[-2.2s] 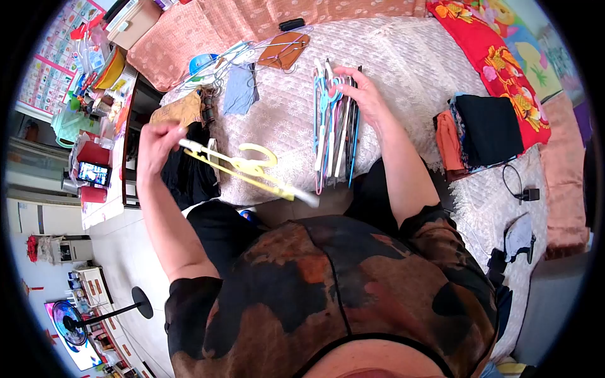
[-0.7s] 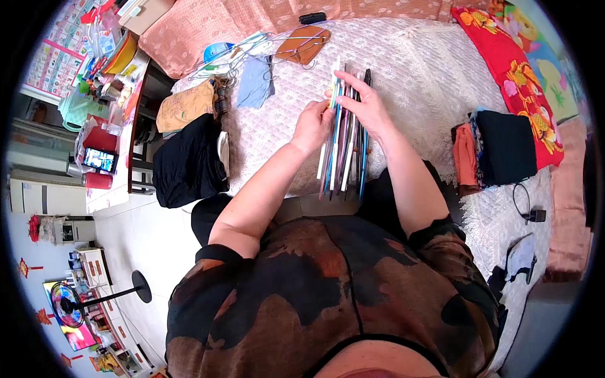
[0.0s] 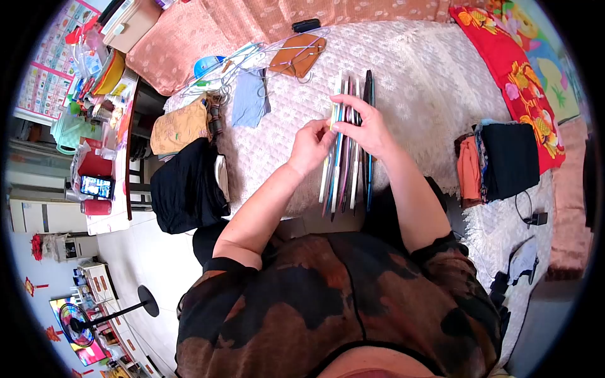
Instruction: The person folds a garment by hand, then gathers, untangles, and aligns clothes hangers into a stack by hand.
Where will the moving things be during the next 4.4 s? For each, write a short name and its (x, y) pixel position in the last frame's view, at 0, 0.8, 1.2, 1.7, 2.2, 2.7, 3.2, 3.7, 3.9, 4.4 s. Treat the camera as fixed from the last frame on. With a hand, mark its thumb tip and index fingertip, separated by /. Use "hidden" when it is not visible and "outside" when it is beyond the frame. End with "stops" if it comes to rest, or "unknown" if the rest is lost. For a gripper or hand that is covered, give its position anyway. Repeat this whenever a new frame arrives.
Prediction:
stack of multicolored hangers: (350, 146) (358, 127) (359, 122) (364, 135) (366, 152) stops
yellow plastic hanger: (333, 137) (341, 125) (342, 119) (347, 132) (351, 144) stops
lavender hanger: (291, 55) (291, 55) (295, 53) (282, 44) (248, 206) (294, 165) (286, 161) (303, 167) (291, 174) (289, 163)
metal wire hanger with brown clips: (280, 57) (280, 57) (292, 55) (285, 94) (273, 177) (308, 165) (308, 165) (308, 165) (308, 165) (295, 157)
left hand: (333, 132)/(332, 125) (278, 78)/(273, 64) (283, 73)/(282, 69) (271, 57)/(275, 53) (253, 143)/(256, 150) (275, 122)/(278, 126) (279, 165)/(279, 157) (315, 171)/(315, 170) (307, 176)/(307, 174) (302, 171)/(304, 173)
right hand: (337, 125)/(333, 102) (355, 113)/(354, 94) (355, 112)/(352, 92) (357, 109)/(356, 90) (371, 108)/(370, 92) (375, 107)/(373, 91) (369, 105)/(367, 93) stops

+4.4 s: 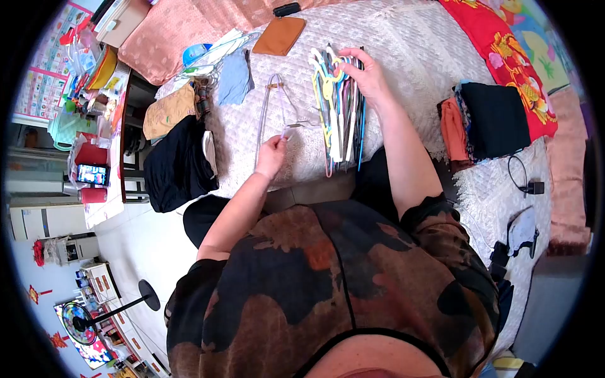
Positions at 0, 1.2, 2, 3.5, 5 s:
lavender hanger: (270, 130) (314, 114) (300, 117) (309, 115) (305, 106)
metal wire hanger with brown clips: (276, 125) (317, 109) (313, 108) (321, 101) hidden
left hand: (285, 139)/(288, 142) (319, 106)/(323, 110) (312, 107)/(313, 105) (310, 77)/(318, 66) (320, 80)/(322, 71)
right hand: (341, 65)/(339, 54) (331, 67)/(328, 46) (325, 64)/(327, 50) (325, 67)/(321, 59) (329, 87)/(316, 56)

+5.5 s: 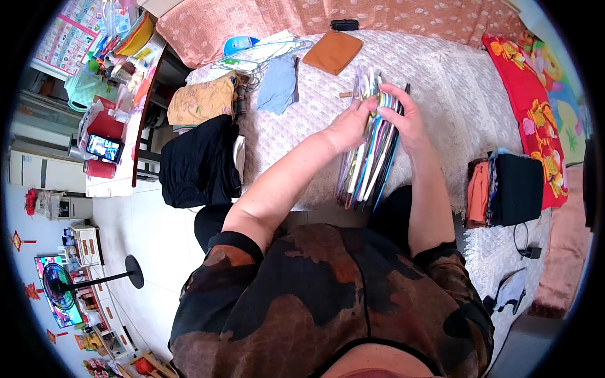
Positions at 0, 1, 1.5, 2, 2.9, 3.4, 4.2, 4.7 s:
stack of multicolored hangers: (371, 144) (364, 112) (370, 114) (407, 135) (415, 161) (417, 159) (424, 163) (418, 163)
lavender hanger: (351, 132) (342, 106) (345, 107) (373, 133) (395, 152) (397, 147) (403, 152) hidden
gray wire hanger: (257, 57) (261, 53) (250, 41) (314, 117) (323, 156) (317, 154) (372, 164) (397, 158)
light blue wire hanger: (260, 52) (263, 48) (251, 38) (309, 124) (324, 150) (325, 138) stops
gray wire hanger: hidden (262, 48) (252, 36) (318, 110) (324, 153) (325, 143) stops
white plastic hanger: (255, 60) (260, 54) (252, 41) (307, 111) (312, 150) (314, 141) stops
left hand: (369, 130)/(376, 98) (265, 67)/(249, 68) (245, 55)/(240, 56) (258, 118)/(269, 104) (301, 155)/(292, 160) (291, 148)/(291, 150) (368, 114)/(381, 108) (398, 128)/(404, 121)
right hand: (380, 114)/(379, 88) (370, 103)/(371, 86) (369, 105)/(369, 89) (430, 108)/(433, 92) (437, 119)/(438, 107) (435, 119)/(436, 105) (431, 132)/(432, 112) (426, 129)/(424, 114)

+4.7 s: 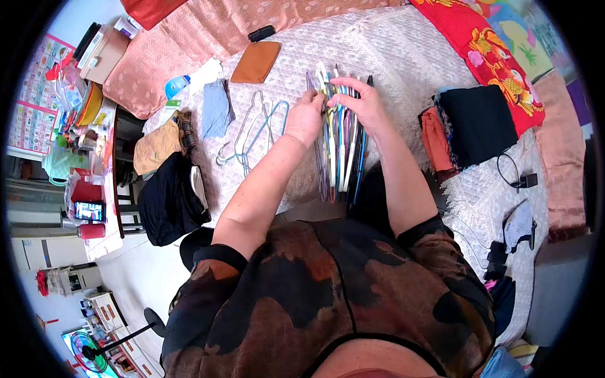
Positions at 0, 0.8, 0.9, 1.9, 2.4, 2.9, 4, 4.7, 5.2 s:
stack of multicolored hangers: (341, 134) (330, 138) (329, 138) (333, 141) (336, 137) (338, 139) (331, 142) stops
gray wire hanger: (320, 137) (307, 146) (306, 147) (308, 146) hidden hidden hidden hidden hidden
light blue wire hanger: (262, 137) (262, 137) (262, 137) (266, 151) (307, 144) stops
gray wire hanger: (255, 130) (255, 130) (255, 130) (260, 160) (300, 145) (302, 141) (302, 143) stops
left hand: (320, 109)/(323, 100) (265, 158)/(262, 156) (257, 167)/(252, 169) (247, 160)/(246, 155) (308, 128)/(310, 133) (311, 123)/(311, 126) (310, 136)/(308, 128) (311, 138)/(307, 107) (310, 115)/(309, 113)
right hand: (336, 98)/(331, 86) (327, 100)/(326, 86) (327, 100)/(325, 86) (324, 100)/(324, 87) (325, 100)/(323, 84) (329, 102)/(324, 83) (316, 115)/(311, 83) (316, 109)/(314, 82) (315, 112)/(309, 83)

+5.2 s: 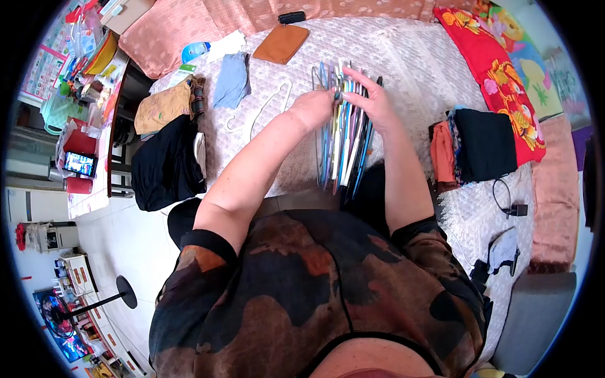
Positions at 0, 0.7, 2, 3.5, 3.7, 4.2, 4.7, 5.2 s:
white plastic hanger: (264, 121) (264, 121) (329, 108) (327, 118) (323, 117) (325, 119) (338, 119) (339, 118)
left hand: (333, 102)/(331, 100) (339, 121)/(332, 87) (330, 121)/(328, 108) (352, 121)/(354, 124) (353, 122)/(355, 121) (352, 127)/(362, 129) stops
right hand: (344, 98)/(343, 70) (342, 91)/(343, 78) (345, 88)/(347, 75) (354, 99)/(365, 65) (365, 98)/(373, 71) (384, 88)/(379, 73) (396, 108)/(410, 86) (377, 124)/(371, 119)

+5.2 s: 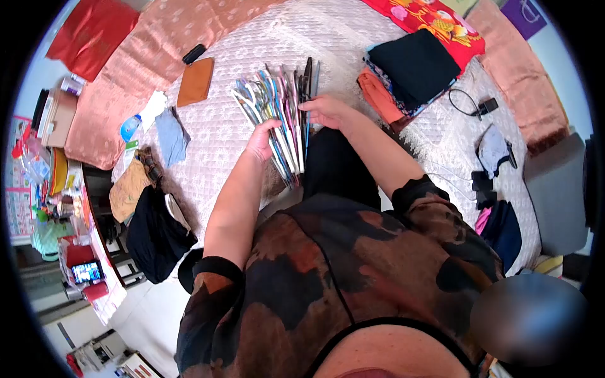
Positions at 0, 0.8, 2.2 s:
stack of multicolored hangers: (285, 118) (277, 128) (240, 129)
white plastic hanger: (257, 123) (253, 130) (225, 132)
left hand: (280, 123)/(290, 118) (273, 122)/(278, 121) (244, 136)/(254, 141)
right hand: (299, 106)/(294, 105) (279, 124)/(276, 122) (258, 140)/(252, 137)

